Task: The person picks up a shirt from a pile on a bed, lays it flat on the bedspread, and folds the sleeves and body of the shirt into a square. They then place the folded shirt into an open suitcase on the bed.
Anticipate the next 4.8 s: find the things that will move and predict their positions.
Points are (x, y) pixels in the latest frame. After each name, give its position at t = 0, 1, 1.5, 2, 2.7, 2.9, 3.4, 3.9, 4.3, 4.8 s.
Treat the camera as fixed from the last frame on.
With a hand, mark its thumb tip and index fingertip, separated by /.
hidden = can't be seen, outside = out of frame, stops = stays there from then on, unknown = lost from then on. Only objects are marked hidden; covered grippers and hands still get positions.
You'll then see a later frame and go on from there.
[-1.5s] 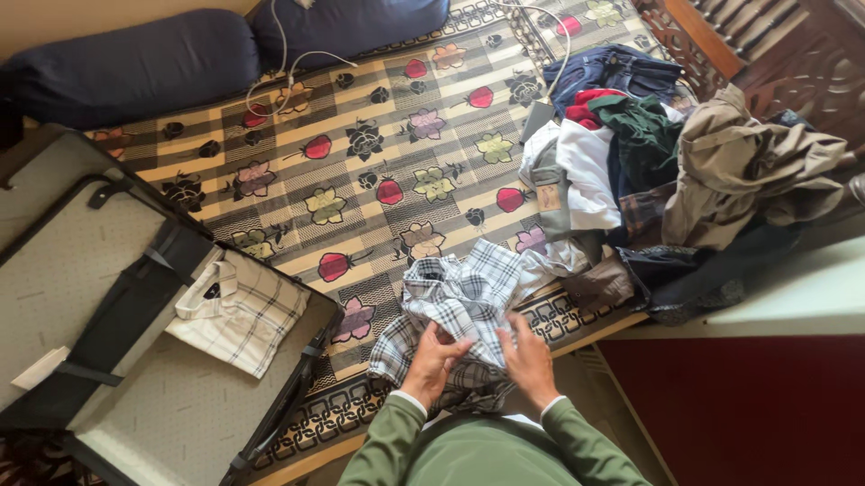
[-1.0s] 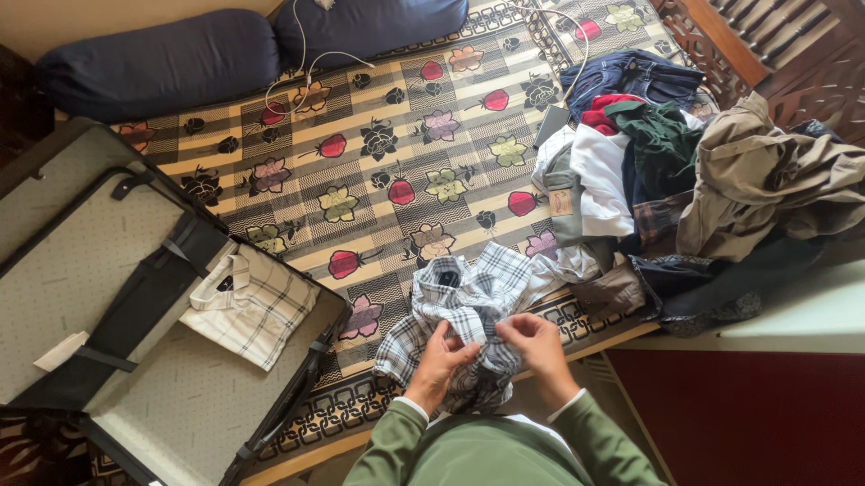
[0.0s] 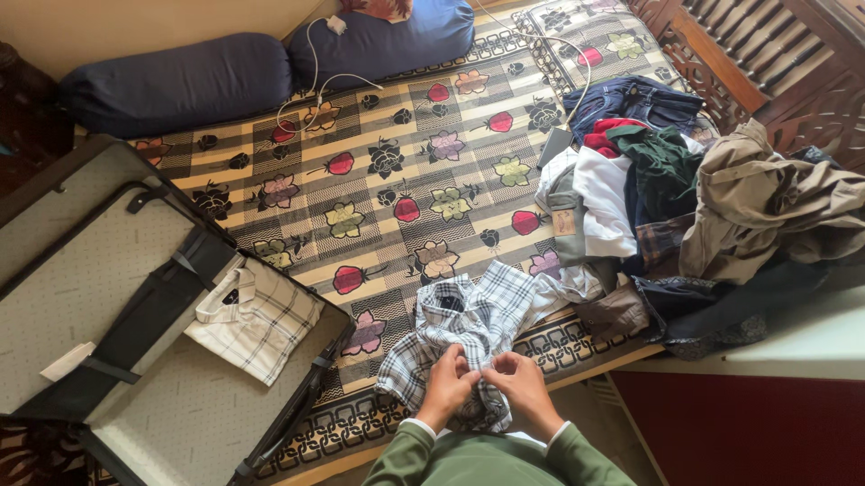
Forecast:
white and black plaid long-sleeved shirt: (459, 337) (462, 338) (471, 364) (479, 350) (468, 308) (453, 294) (457, 248) (472, 336) (433, 320) (353, 126)
left hand: (479, 372)/(467, 350) (482, 387)/(484, 361) (436, 320)/(449, 322) (435, 389)/(475, 330) (343, 321)/(344, 320) (328, 291)/(311, 292) (269, 279)/(268, 275) (289, 370)/(298, 352) (331, 311)/(329, 310) (148, 120)/(138, 115)
right hand: (485, 370)/(489, 368) (495, 378)/(501, 375) (496, 431)/(488, 414) (495, 334)/(478, 298) (590, 205)/(590, 187) (618, 176)/(615, 163) (648, 173)/(666, 157) (648, 316)/(618, 296) (565, 284)/(572, 280) (497, 28)/(474, 6)

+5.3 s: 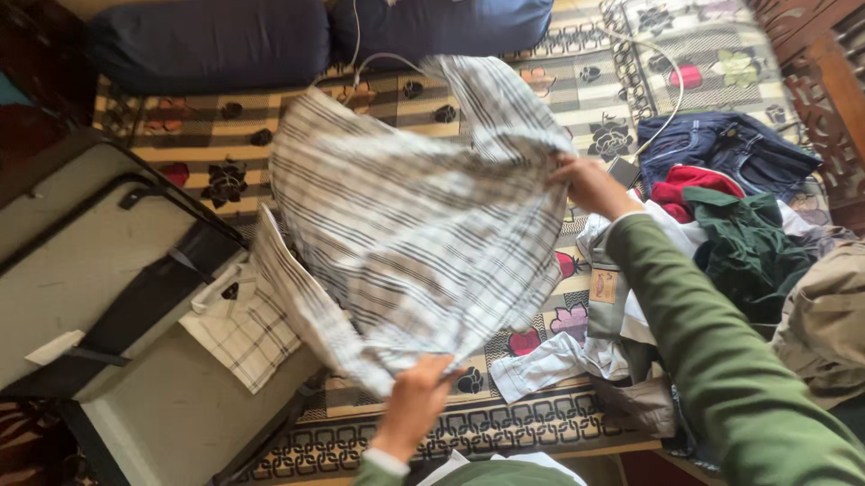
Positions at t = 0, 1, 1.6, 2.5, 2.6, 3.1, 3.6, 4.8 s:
white and black plaid long-sleeved shirt: (419, 236) (450, 247) (450, 259) (451, 265) (450, 263) (449, 251) (448, 260) (446, 248)
left hand: (455, 375)/(451, 363) (377, 307)/(392, 287) (342, 268)/(322, 254) (339, 255)/(328, 252) (346, 246)/(334, 240) (345, 237)/(335, 235) (336, 276)/(318, 267) (326, 254)/(328, 241)
right hand: (567, 185)/(543, 181) (470, 333)/(477, 312) (484, 392)/(476, 382) (494, 372)/(497, 377) (525, 348)/(544, 360) (540, 328)/(556, 338) (496, 370)/(505, 378) (444, 343)/(457, 333)

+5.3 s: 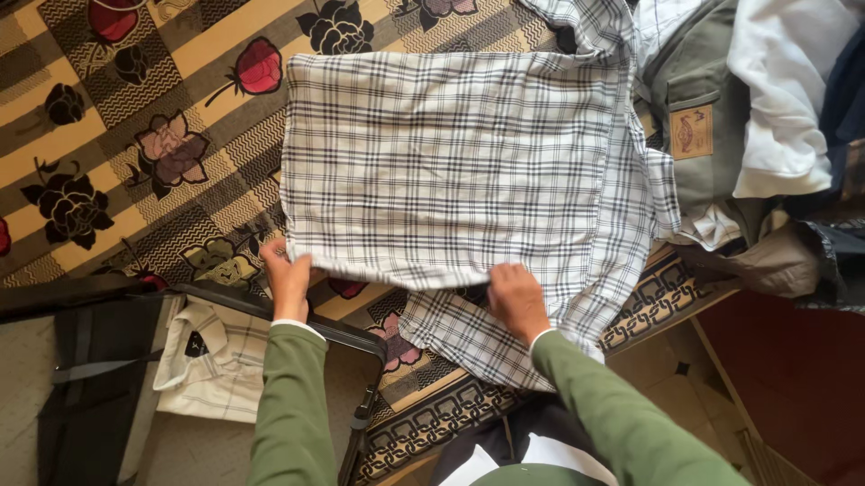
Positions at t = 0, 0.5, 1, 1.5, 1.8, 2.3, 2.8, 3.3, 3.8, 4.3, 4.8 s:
white and black plaid long-sleeved shirt: (462, 173) (478, 151) (479, 125) (484, 128) (472, 172) (468, 185) (465, 183) (465, 177) (465, 136) stops
left hand: (306, 256)/(284, 242) (348, 112)/(334, 72) (403, 69)/(388, 48) (340, 170)/(341, 157) (310, 277)/(309, 271) (308, 305)/(303, 289) (314, 286)/(282, 273) (308, 273)/(303, 272) (283, 153)/(287, 158) (306, 198)/(285, 193) (296, 209)/(278, 201)
right hand: (496, 284)/(496, 278) (543, 216)/(539, 212) (537, 217)/(543, 190) (548, 254)/(540, 222) (528, 306)/(510, 285) (517, 382)/(512, 354) (564, 373)/(572, 360) (601, 358)/(592, 348) (657, 140)/(642, 133) (626, 228)/(650, 217) (656, 205)/(668, 210)

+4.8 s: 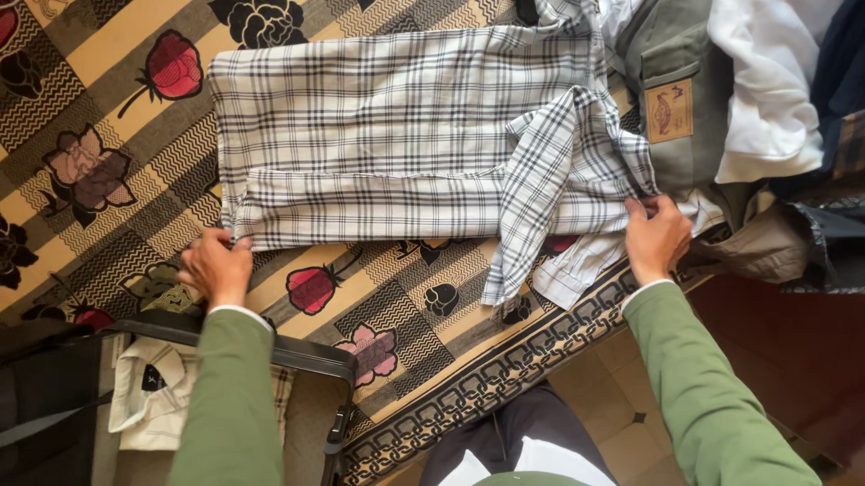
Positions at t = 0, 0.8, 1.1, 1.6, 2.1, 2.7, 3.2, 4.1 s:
white and black plaid long-sleeved shirt: (422, 142) (444, 157) (445, 149) (430, 135) (419, 128) stops
left hand: (245, 242)/(223, 237) (414, 340)/(396, 330) (292, 311)/(294, 314) (234, 288)/(255, 296) (202, 285)/(240, 253) (256, 186)/(237, 209) (217, 221)/(182, 183) (235, 209)/(217, 208)
right hand: (630, 200)/(643, 204) (491, 325)/(488, 326) (550, 254)/(548, 246) (497, 160)/(493, 141) (499, 152)/(503, 146) (488, 169)/(492, 156) (502, 156)/(507, 148) (574, 184)/(589, 179)

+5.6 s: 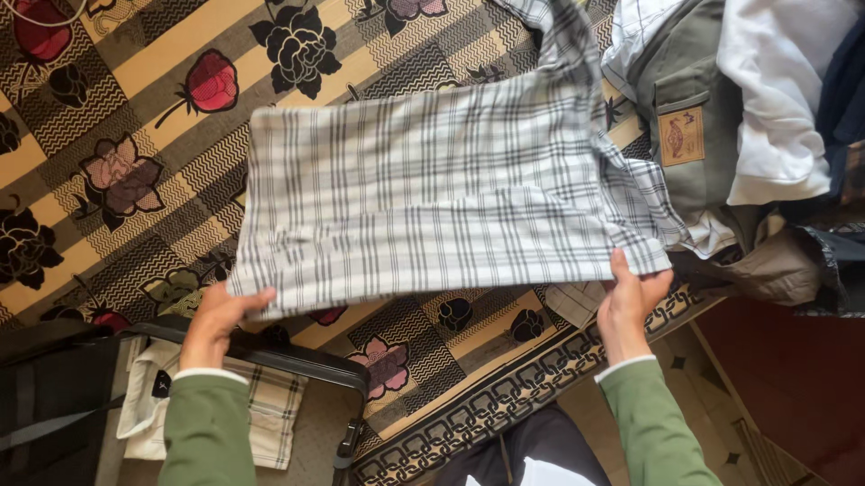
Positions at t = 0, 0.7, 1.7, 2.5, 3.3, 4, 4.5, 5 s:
white and black plaid long-sleeved shirt: (443, 196) (440, 206) (441, 200) (452, 259) (461, 256) (459, 252) (451, 259) (450, 249)
left hand: (269, 298)/(264, 283) (288, 156)/(272, 114) (238, 198)/(229, 188) (295, 290)/(274, 284) (344, 249)/(326, 221) (318, 233)/(303, 203) (313, 227)/(273, 205) (391, 205)/(385, 192)
right hand: (618, 254)/(650, 249) (542, 133)/(566, 84) (622, 86)/(616, 82) (621, 210)/(625, 206) (527, 217)/(540, 177) (453, 253)/(456, 209) (531, 146)/(551, 114) (537, 92)/(534, 98)

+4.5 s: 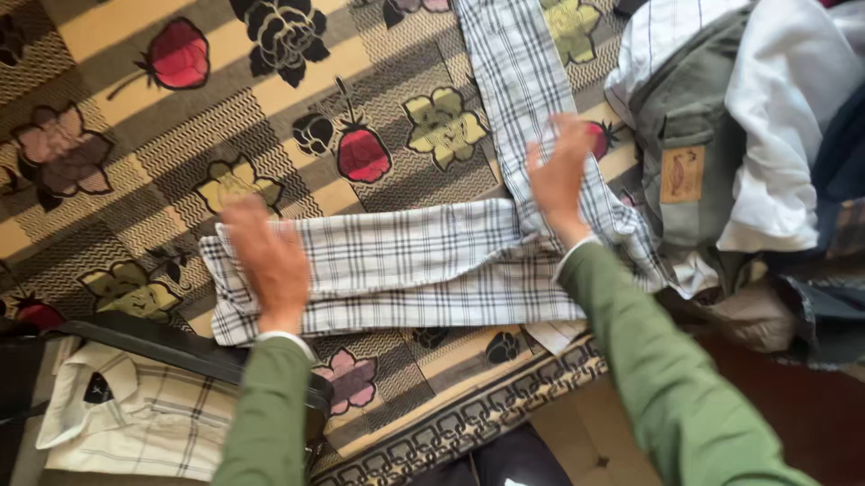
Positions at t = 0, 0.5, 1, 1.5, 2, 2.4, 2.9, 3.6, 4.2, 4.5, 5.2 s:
white and black plaid long-sleeved shirt: (432, 265) (432, 256) (451, 270) (464, 282) (466, 278) (449, 270) (447, 267) (434, 271) (454, 271) stops
left hand: (285, 222)/(242, 193) (372, 204)/(367, 187) (478, 240)/(462, 210) (502, 362)/(524, 339) (350, 346)/(331, 321) (294, 273)/(271, 276) (248, 287)/(242, 287) (232, 270)/(213, 270) (286, 241)/(241, 225) (411, 266)/(403, 230) (344, 272)/(326, 233)
right hand: (527, 149)/(550, 119) (538, 94)/(535, 99) (579, 385)/(555, 374) (609, 369)/(579, 336) (636, 225)/(618, 213) (611, 187)/(612, 177) (621, 189)/(620, 189) (617, 192)/(627, 189) (557, 205)/(569, 182) (444, 251)/(461, 209) (420, 274)/(431, 233)

